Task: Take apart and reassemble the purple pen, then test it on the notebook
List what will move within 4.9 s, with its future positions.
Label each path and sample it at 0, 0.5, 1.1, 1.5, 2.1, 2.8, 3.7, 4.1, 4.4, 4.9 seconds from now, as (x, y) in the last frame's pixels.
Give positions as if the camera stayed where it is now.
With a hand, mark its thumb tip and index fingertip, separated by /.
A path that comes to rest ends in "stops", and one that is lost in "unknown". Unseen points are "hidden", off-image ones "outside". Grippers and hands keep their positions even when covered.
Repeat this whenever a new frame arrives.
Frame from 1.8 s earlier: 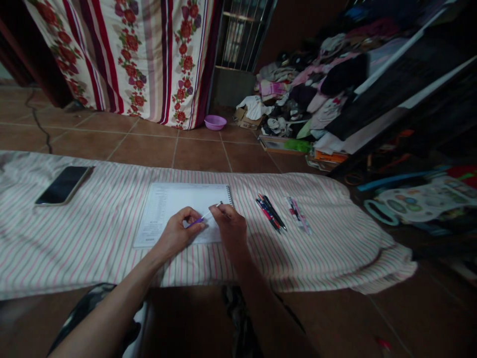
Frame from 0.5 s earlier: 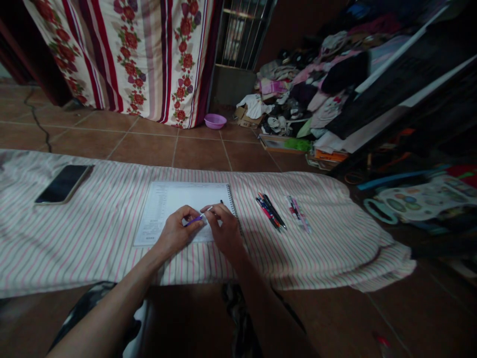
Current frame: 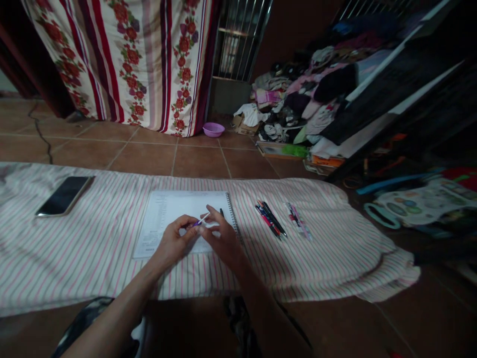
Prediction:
purple pen: (199, 223) (166, 247) hidden hidden hidden hidden hidden hidden hidden hidden
left hand: (199, 228)/(199, 227) (168, 258)/(179, 251) unknown
right hand: (202, 227)/(206, 207) (195, 243)/(192, 234) unknown

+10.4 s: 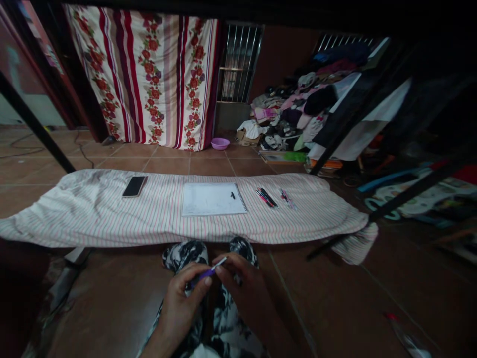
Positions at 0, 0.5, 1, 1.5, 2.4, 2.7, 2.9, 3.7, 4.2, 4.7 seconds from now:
left hand: (210, 278)/(213, 272) (207, 278)/(208, 271) (208, 277)/(208, 271) (209, 279)/(212, 272) (210, 279)/(213, 274) (210, 280)/(216, 277) (209, 279)/(217, 279) (209, 279)/(213, 295) (204, 278)/(208, 293) (203, 279)/(209, 288)

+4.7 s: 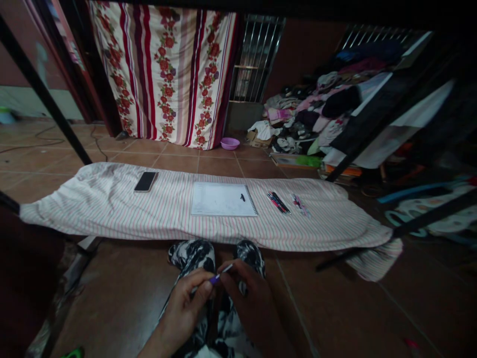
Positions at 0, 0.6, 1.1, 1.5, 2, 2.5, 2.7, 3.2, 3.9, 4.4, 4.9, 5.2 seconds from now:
right hand: (225, 271)/(220, 278) (224, 275)/(222, 281) (226, 275)/(223, 281) (226, 276)/(224, 282) (227, 274)/(222, 280) (228, 275)/(220, 275) (232, 273)/(223, 274) (231, 274)/(225, 277) (234, 274)/(230, 278) (241, 272)/(239, 276) (233, 275)/(229, 280) (231, 276)/(226, 279)

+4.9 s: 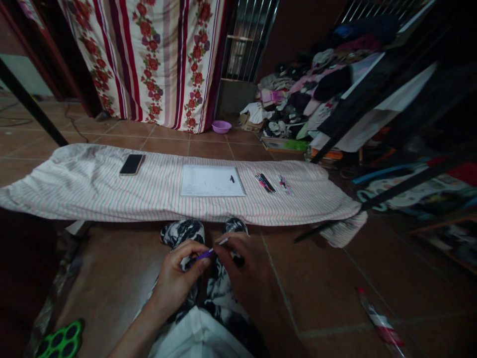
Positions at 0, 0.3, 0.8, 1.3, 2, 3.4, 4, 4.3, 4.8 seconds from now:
left hand: (208, 257)/(210, 256) (207, 257)/(210, 256) (206, 258)/(212, 257) (207, 258)/(213, 259) (208, 254)/(212, 267) (208, 255)/(210, 266) (209, 262)/(208, 263) (209, 260)/(210, 262) (206, 256)/(210, 268)

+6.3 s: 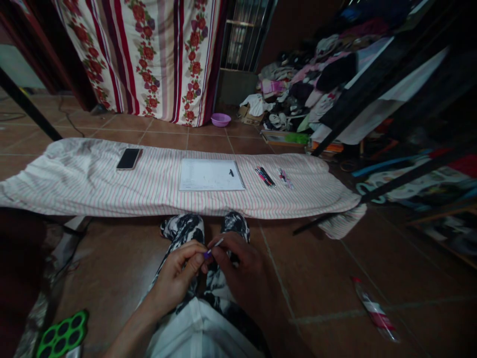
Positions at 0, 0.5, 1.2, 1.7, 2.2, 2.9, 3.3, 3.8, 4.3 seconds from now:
left hand: (204, 253)/(209, 269) (205, 255)/(207, 272) (204, 258)/(207, 263) (206, 258)/(210, 260) (206, 257)/(209, 258) (207, 257)/(208, 257) (206, 257)/(206, 257) stops

